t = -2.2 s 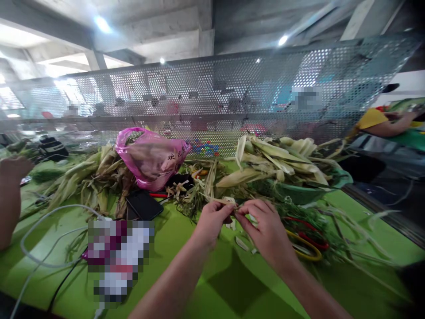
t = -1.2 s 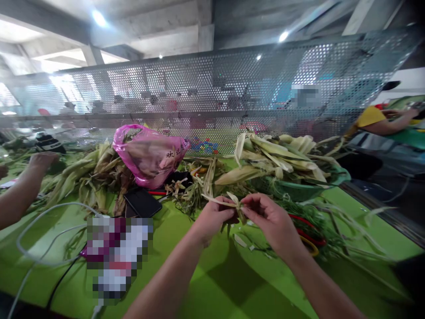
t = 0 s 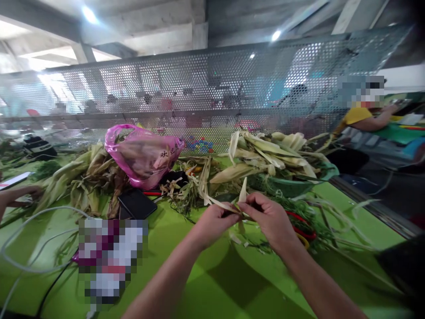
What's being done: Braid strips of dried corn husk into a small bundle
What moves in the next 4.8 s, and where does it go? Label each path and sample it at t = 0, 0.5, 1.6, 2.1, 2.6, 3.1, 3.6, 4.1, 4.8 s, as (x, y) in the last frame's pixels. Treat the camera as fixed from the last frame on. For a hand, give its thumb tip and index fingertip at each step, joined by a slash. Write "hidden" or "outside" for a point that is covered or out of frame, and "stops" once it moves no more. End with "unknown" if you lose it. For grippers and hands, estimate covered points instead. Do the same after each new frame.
small braid of corn husk strips: (239, 210) (233, 203) (231, 201) (227, 202) (234, 206) (236, 208) (228, 204) (214, 196) (228, 202)
left hand: (244, 216)/(245, 219) (233, 200)/(233, 207) (231, 199)/(234, 201) (231, 199)/(227, 206) (235, 206)/(233, 212) (244, 215)/(242, 222) (231, 201)/(228, 208) (217, 194)/(217, 201) (230, 207)/(229, 205)
right hand: (238, 202)/(242, 207) (238, 202)/(238, 207) (235, 202)/(235, 203) (233, 204)/(232, 205) (239, 199)/(244, 212) (238, 203)/(241, 209) (247, 198)/(249, 188) (224, 218)/(227, 219) (240, 204)/(237, 203)

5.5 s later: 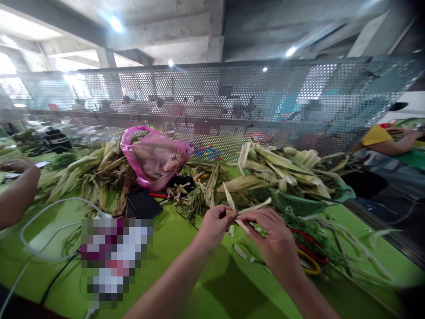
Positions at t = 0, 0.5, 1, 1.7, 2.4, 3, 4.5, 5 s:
left hand: (242, 212)/(238, 217) (236, 208)/(233, 214) (247, 214)/(246, 220) (233, 209)/(229, 212) (247, 225)/(248, 226) (246, 223)/(245, 228) (242, 224)/(239, 227) (241, 223)/(236, 226)
right hand: (243, 220)/(240, 220) (246, 223)/(233, 217) (246, 215)/(249, 217) (241, 215)/(239, 212) (248, 217)/(247, 213) (246, 214)/(245, 216) (247, 230)/(240, 230) (245, 230)/(239, 230)

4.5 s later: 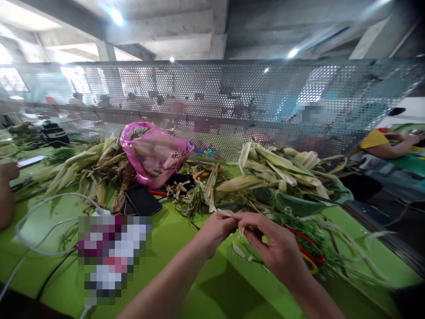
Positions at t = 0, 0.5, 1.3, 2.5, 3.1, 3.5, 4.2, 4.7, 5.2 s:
small braid of corn husk strips: (236, 220) (237, 219) (242, 214) (238, 213) (241, 215) (244, 219) (250, 228) (253, 226) (247, 219)
left hand: (243, 223)/(239, 226) (241, 222)/(235, 225) (243, 211)/(237, 215) (238, 206)/(234, 211) (242, 212)/(236, 216) (249, 218)/(240, 220) (257, 232)/(250, 231) (261, 233)/(254, 234) (250, 224)/(244, 221)
right hand: (247, 229)/(240, 229) (246, 230)/(239, 229) (250, 213)/(249, 215) (249, 215)/(246, 221) (249, 216)/(245, 215) (249, 217)/(249, 221) (257, 212)/(253, 202) (256, 212)/(255, 215) (256, 209)/(251, 207)

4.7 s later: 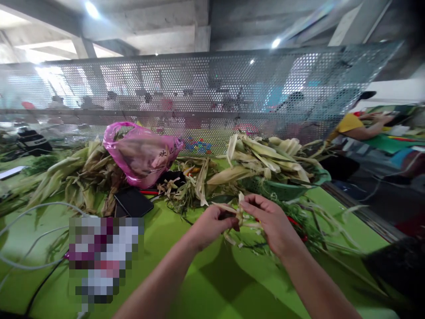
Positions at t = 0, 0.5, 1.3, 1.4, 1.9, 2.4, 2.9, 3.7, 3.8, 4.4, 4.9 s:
small braid of corn husk strips: (239, 214) (234, 208) (234, 212) (237, 216) (223, 206) (222, 207) (238, 214) (225, 209) (224, 209) (235, 214) (230, 212)
left hand: (245, 219)/(240, 221) (235, 212)/(231, 210) (239, 212)/(240, 219) (240, 215)/(240, 224) (223, 196)/(227, 204) (222, 195)/(221, 207) (241, 212)/(239, 226) (226, 198)/(219, 209) (225, 198)/(218, 209) (241, 217)/(241, 226) (237, 224)/(238, 232)
right hand: (241, 200)/(241, 204) (241, 198)/(237, 196) (235, 206)/(236, 194) (239, 202)/(241, 192) (228, 209)/(233, 218) (237, 206)/(240, 211) (239, 200)/(241, 205) (235, 207)/(243, 219) (233, 207)/(238, 217) (236, 202)/(238, 207) (231, 209)/(232, 212)

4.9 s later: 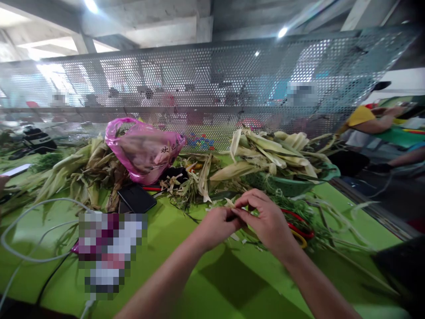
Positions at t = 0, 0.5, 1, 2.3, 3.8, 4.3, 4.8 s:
small braid of corn husk strips: (234, 208) (229, 199) (228, 197) (227, 197) (231, 200) (231, 201) (238, 203)
left hand: (242, 221)/(242, 229) (227, 193)/(235, 203) (228, 194)/(235, 198) (229, 192)/(234, 191) (231, 200)/(231, 204) (231, 201)/(232, 204) (239, 207)/(240, 210)
right hand: (235, 206)/(236, 209) (240, 198)/(243, 197) (242, 197)/(243, 197) (232, 201)/(231, 206) (233, 203)/(233, 202) (238, 201)/(238, 200) (242, 198)/(241, 197)

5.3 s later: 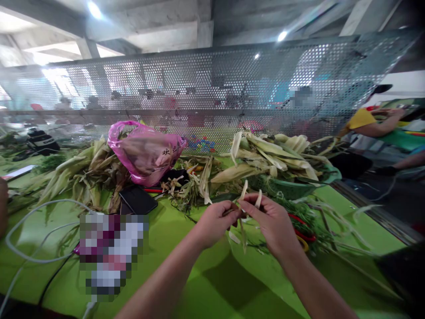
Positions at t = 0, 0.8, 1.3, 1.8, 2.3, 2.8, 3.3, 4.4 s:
small braid of corn husk strips: (240, 207) (203, 188) (225, 202) (231, 202) (237, 206) (238, 206) (240, 206) (236, 206)
left hand: (244, 211)/(241, 219) (206, 185)/(210, 190) (229, 196)/(228, 202) (234, 200)/(232, 207) (239, 211)/(236, 209) (238, 209)/(238, 208) (242, 212)/(243, 216) (239, 210)/(237, 208)
right hand: (241, 201)/(241, 199) (248, 199)/(249, 205) (228, 209)/(230, 213) (236, 203)/(237, 201) (243, 199)/(244, 201) stops

